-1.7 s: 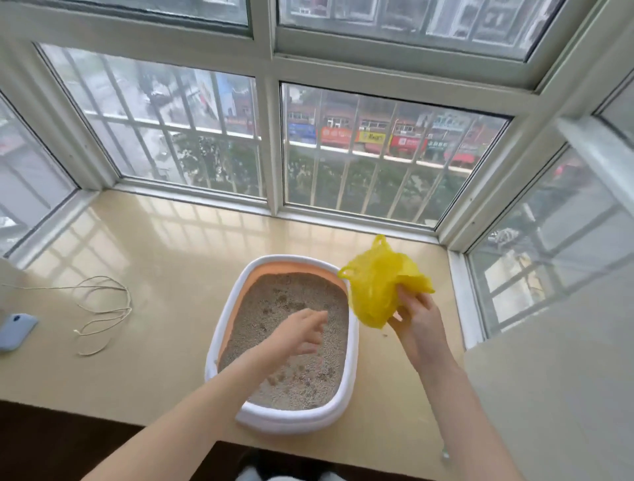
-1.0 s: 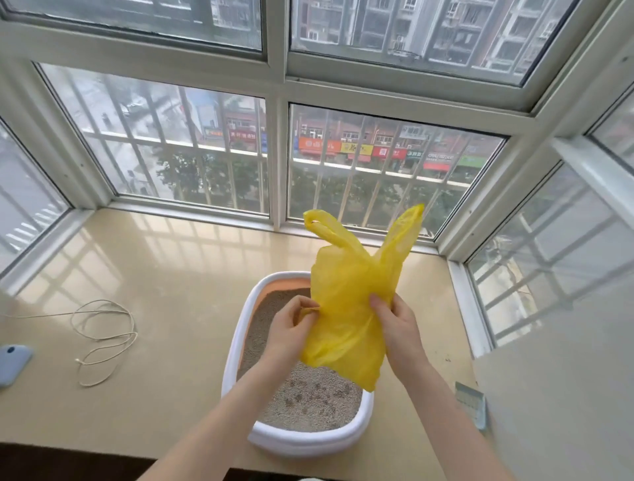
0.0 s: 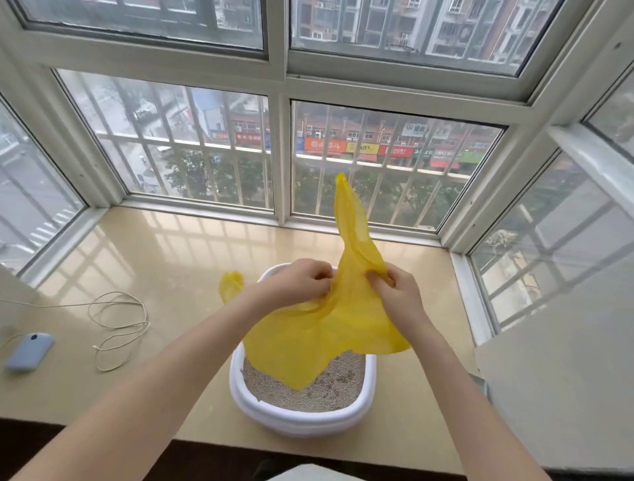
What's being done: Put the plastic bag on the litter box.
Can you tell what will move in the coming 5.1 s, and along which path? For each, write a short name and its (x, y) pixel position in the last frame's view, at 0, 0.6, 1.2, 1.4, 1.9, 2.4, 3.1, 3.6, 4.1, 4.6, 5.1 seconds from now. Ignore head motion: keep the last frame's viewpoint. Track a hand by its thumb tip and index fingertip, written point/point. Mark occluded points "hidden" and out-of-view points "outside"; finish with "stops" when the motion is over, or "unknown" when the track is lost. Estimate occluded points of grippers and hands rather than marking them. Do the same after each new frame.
yellow plastic bag: (327, 317) (330, 301) (320, 314) (325, 312) (308, 361) (311, 343) (315, 330) (316, 327) (313, 332) (315, 331) (315, 317)
left hand: (327, 282)/(327, 289) (304, 287)/(294, 295) (262, 289)/(278, 290) (280, 298)/(261, 288) (324, 317)/(324, 305) (281, 302)/(285, 300) (262, 325)/(274, 332) (283, 318)/(283, 296) (272, 305)/(270, 303) (255, 318)/(264, 302) (277, 303)/(280, 304)
right hand: (365, 273)/(364, 276) (368, 296)/(362, 296) (372, 299)/(360, 301) (378, 284)/(365, 286) (332, 317)/(339, 311) (370, 318)/(362, 304) (362, 329)/(356, 300) (353, 339)/(354, 304) (356, 342)/(349, 346) (354, 366)/(353, 321) (368, 312)/(355, 302)

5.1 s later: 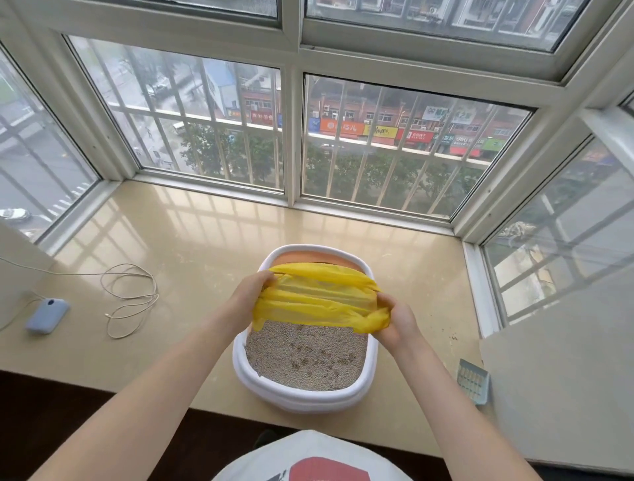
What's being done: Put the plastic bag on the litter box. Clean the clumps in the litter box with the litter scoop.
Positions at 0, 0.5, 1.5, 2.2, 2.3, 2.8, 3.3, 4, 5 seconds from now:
yellow plastic bag: (317, 299) (325, 320) (277, 304) (218, 317) (216, 318) (216, 322) (222, 327) (216, 316) (216, 316)
left hand: (280, 283)/(282, 284) (288, 329)/(287, 292) (254, 317)/(239, 291) (225, 338)/(208, 330) (223, 336)/(214, 326) (207, 334)/(218, 306) (225, 343)/(225, 309) (275, 317)/(274, 304) (374, 352)/(369, 355)
right hand: (371, 297)/(359, 287) (341, 340)/(365, 309) (304, 301)/(312, 270) (226, 295)/(213, 282) (224, 297)/(216, 282) (219, 324)/(222, 294) (227, 309)/(228, 299) (285, 307)/(282, 299) (457, 406)/(468, 414)

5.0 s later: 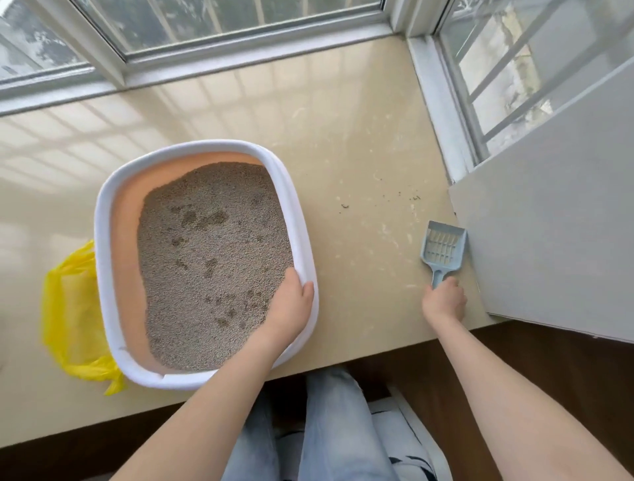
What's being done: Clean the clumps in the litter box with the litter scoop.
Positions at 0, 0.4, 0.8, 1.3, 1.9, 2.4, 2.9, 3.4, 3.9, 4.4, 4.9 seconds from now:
light blue litter scoop: (443, 253) (403, 226) (215, 256) (217, 289) (192, 221) (225, 192) (187, 195) (170, 194) (136, 207) (204, 276) (142, 313)
left hand: (306, 280)/(300, 288) (272, 266)/(266, 254) (133, 282)/(118, 261) (112, 272)/(91, 247) (121, 282)/(108, 248) (120, 282)/(120, 252) (125, 291)/(123, 263) (127, 298)/(124, 263) (118, 297)/(118, 265) (139, 348)/(142, 340) (173, 379)/(154, 377)
right hand: (431, 286)/(445, 289) (396, 262)/(395, 263) (229, 277)/(235, 279) (222, 299)/(232, 306) (195, 229)/(201, 235) (234, 198)/(240, 198) (193, 183)/(198, 183) (165, 196)/(175, 191) (154, 214)/(155, 214) (214, 290)/(215, 280) (146, 305)/(157, 309)

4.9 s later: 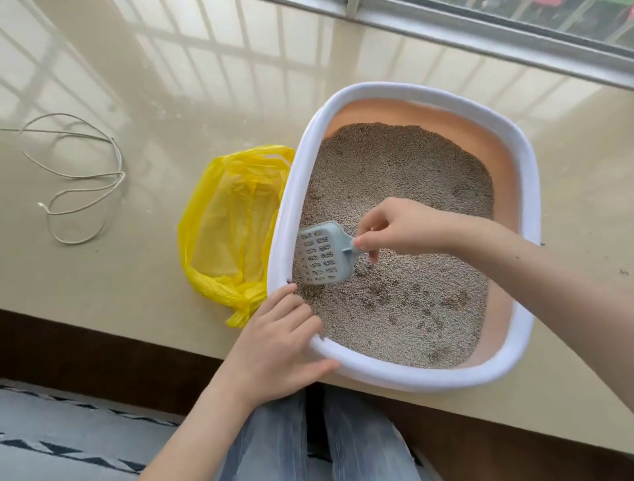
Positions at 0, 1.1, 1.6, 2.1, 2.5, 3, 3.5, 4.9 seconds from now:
light blue litter scoop: (329, 252) (380, 281) (422, 273) (428, 275) (464, 284) (450, 207) (402, 174) (417, 182)
left hand: (338, 348)/(308, 333) (357, 354)/(319, 343) (395, 352)/(359, 345) (405, 357)/(368, 358) (412, 353)/(376, 350) (402, 358)/(371, 358) (409, 352)/(379, 350) (398, 349)/(372, 356)
right hand: (352, 245)/(358, 256) (382, 260)/(410, 248) (427, 254)/(445, 238) (433, 255)/(447, 248) (489, 262)/(499, 249) (469, 175)/(482, 181) (419, 155)/(440, 170) (439, 178)/(466, 198)

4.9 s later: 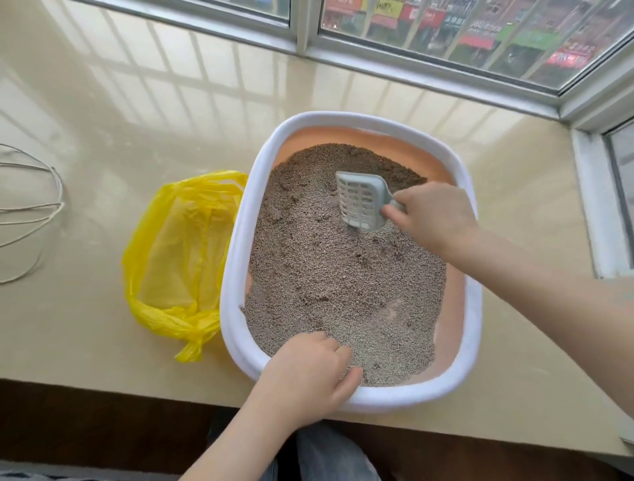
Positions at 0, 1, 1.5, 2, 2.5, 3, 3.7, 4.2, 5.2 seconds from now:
light blue litter scoop: (365, 201) (321, 243) (316, 219) (331, 243) (336, 240) (342, 235) (226, 195) (191, 218) (399, 327)
left hand: (357, 369)/(331, 378) (250, 241)/(251, 197) (250, 241)/(257, 199) (252, 240)/(258, 200) (271, 256)/(279, 229) (275, 320)/(253, 337) (268, 304)/(248, 316) (262, 301)/(251, 312) (262, 297)/(248, 314)
right hand: (384, 197)/(410, 215) (332, 256)/(318, 261) (331, 238)/(322, 256) (353, 269)/(347, 293) (357, 273)/(354, 297) (362, 269)/(363, 293) (259, 221)/(284, 238) (249, 241)/(241, 237) (429, 335)/(440, 357)

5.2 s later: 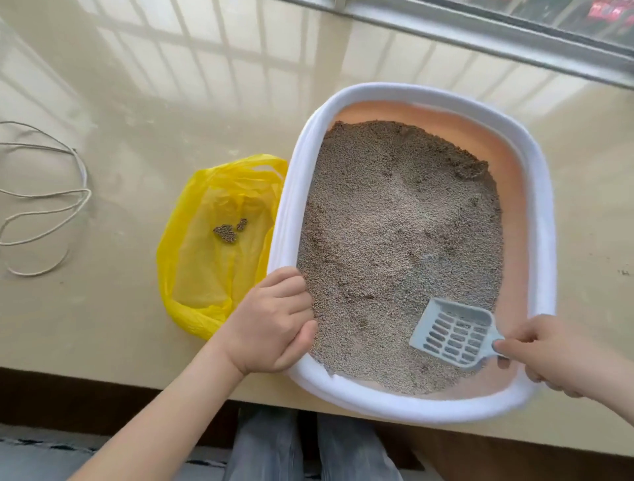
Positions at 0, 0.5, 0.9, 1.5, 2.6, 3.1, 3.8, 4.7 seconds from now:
light blue litter scoop: (459, 334) (374, 310) (336, 271) (379, 224) (376, 274) (384, 259) (403, 279) (253, 190)
right hand: (495, 345)/(511, 373) (390, 317)/(401, 345) (350, 280)/(345, 301) (406, 257)/(397, 283) (392, 284)/(389, 310) (404, 286)/(395, 311) (432, 311)/(425, 336) (296, 206)/(329, 231)

